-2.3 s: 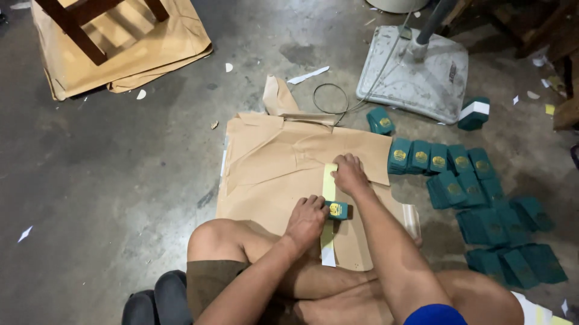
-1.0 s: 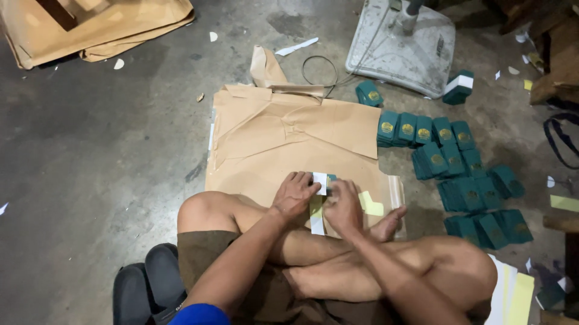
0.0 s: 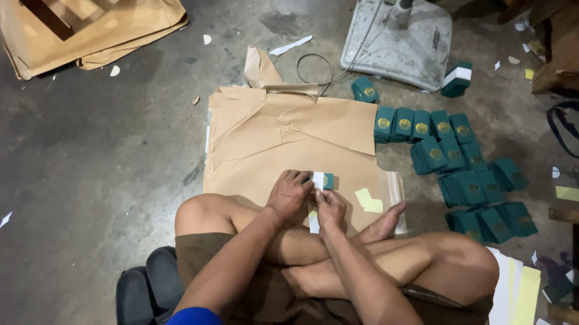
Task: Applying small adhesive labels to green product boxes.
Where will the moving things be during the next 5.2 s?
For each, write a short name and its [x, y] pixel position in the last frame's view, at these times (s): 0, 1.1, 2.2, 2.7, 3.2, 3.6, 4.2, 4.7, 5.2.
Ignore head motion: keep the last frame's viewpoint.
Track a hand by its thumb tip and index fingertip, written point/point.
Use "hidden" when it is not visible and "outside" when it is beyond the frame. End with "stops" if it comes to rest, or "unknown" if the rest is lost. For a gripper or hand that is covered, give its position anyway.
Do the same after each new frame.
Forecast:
left hand: [310, 197]/[311, 186] [308, 192]/[310, 183] [307, 192]/[306, 183] [305, 189]/[305, 181] [310, 185]/[305, 182] [310, 183]/[300, 180] [313, 186]/[314, 175] [318, 188]/[317, 176] [318, 189]/[323, 165]
right hand: [317, 191]/[316, 192] [319, 216]/[315, 207] [318, 191]/[313, 183] [318, 190]/[317, 176] [320, 179]/[321, 173] [318, 176]/[323, 173] [322, 174]/[335, 167] [323, 173]/[335, 165] [321, 196]/[323, 164]

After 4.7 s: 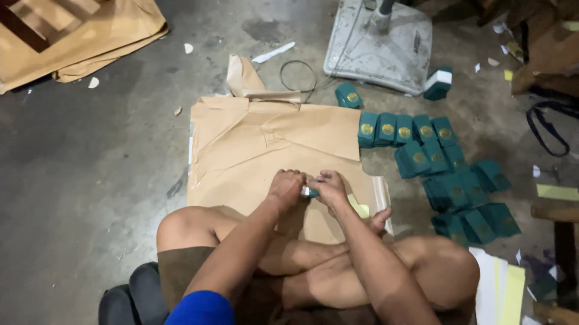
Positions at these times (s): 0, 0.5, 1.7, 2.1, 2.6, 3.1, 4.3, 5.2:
stack of green cards with gold logo: [308, 190] [310, 192] [306, 193] [409, 123] [467, 95] [458, 93] [444, 94] [444, 94]
yellow and white adhesive paper strip: [306, 190] [307, 194] [304, 193] [410, 123] [469, 89] [459, 89] [447, 88] [447, 88]
yellow and white adhesive paper strip: hidden hidden hidden hidden hidden hidden [525, 312] [407, 217]
left hand: [305, 196]/[303, 185] [304, 198]/[307, 174] [303, 209]/[299, 179] [324, 180]/[314, 161] [331, 173]/[322, 154] [331, 174]/[324, 156] [324, 199]/[322, 179] [293, 205]/[290, 196]
right hand: [309, 181]/[321, 173] [307, 205]/[308, 173] [312, 204]/[310, 176] [420, 132]/[420, 122] [476, 88]/[476, 95] [466, 93]/[461, 94] [478, 315]/[499, 310] unknown

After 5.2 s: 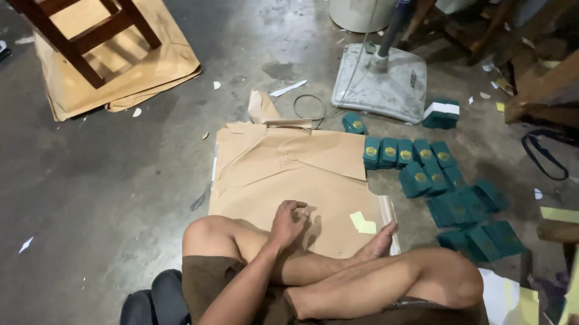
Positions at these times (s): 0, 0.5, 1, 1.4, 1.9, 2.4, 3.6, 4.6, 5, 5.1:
yellow and white adhesive paper strip: [410, 222] [352, 173] [308, 200] [313, 193] [303, 198] stops
stack of green cards with gold logo: [372, 151] [372, 151] [372, 151] [372, 151] [372, 151] [372, 151] [369, 159] [376, 162] [376, 163] [362, 169]
left hand: [307, 213]/[304, 205] [299, 205]/[309, 207] [303, 228]/[295, 216] [311, 225]/[303, 219] [348, 208]/[347, 207] [371, 145]/[374, 138] [368, 161]/[365, 152] [379, 168]/[373, 154] [365, 175]/[382, 147] [352, 184]/[370, 152]

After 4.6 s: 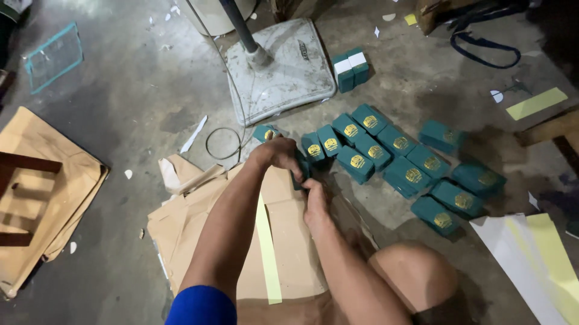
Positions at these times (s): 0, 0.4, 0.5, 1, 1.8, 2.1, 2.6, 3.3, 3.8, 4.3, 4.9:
yellow and white adhesive paper strip: [267, 248] [267, 248] [267, 248] [267, 248] [267, 248] [267, 248] [267, 248] [267, 248] [256, 240] [244, 252] [240, 257]
stack of green cards with gold logo: [299, 169] [281, 191] [266, 213] [245, 279] [235, 280] [226, 287] [228, 289] [239, 283] [238, 259] [249, 247] [239, 257]
left hand: [298, 182]/[289, 165] [274, 214]/[276, 171] [264, 234]/[262, 189] [258, 291]/[236, 258] [254, 291]/[228, 259] [254, 286]/[228, 258] [255, 286]/[235, 259] [255, 288]/[241, 259] [270, 292]/[253, 275] [266, 294]/[250, 267] [275, 310]/[251, 282]
right hand: [306, 183]/[305, 178] [282, 208]/[308, 169] [274, 228]/[281, 182] [262, 289]/[239, 257] [253, 284]/[222, 250] [240, 297]/[206, 266] [250, 293]/[216, 263] [261, 284]/[232, 254] [260, 267]/[243, 234] [261, 248]/[255, 221] [253, 252]/[248, 230]

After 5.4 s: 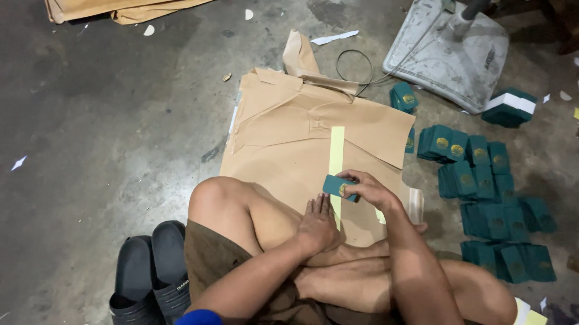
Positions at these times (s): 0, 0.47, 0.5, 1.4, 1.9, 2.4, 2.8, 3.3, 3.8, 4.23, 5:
yellow and white adhesive paper strip: [337, 172] [337, 169] [338, 169] [340, 188] stops
stack of green cards with gold logo: [341, 188] [336, 182] [336, 182] [334, 175] [336, 179] [342, 181] stops
left hand: [334, 228]/[327, 201] [335, 227]/[328, 204] [336, 227]/[328, 206] [310, 169]/[320, 175] [311, 174]/[318, 187] [331, 190]/[336, 163] [331, 187]/[336, 164] [338, 240]/[346, 231] [341, 251]/[338, 240] [336, 231]/[334, 212] [332, 225]/[333, 220]
right hand: [346, 193]/[335, 179] [342, 187]/[336, 171] [342, 187]/[337, 169] [364, 160]/[357, 170] [359, 174]/[359, 173] [357, 192]/[353, 165] [363, 187]/[356, 168] [347, 225]/[355, 218] [349, 220]/[353, 213] [348, 220]/[348, 210] [344, 221]/[349, 212]

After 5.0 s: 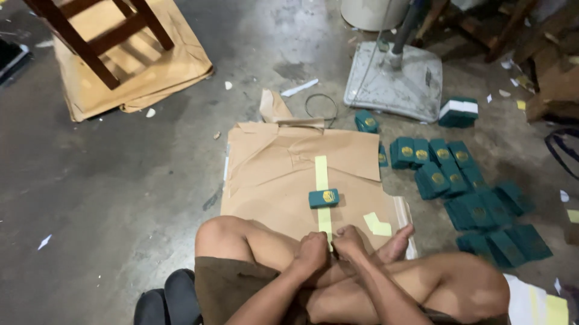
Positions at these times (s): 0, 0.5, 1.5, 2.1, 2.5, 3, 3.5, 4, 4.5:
yellow and white adhesive paper strip: [324, 209] [323, 207] [323, 209] [321, 190] stops
left hand: [322, 244]/[322, 240] [324, 248]/[322, 240] [327, 243]/[326, 235] [317, 217]/[315, 213] stops
right hand: [335, 240]/[338, 231] [335, 236]/[337, 231] [339, 232]/[337, 234] [324, 220]/[324, 219] stops

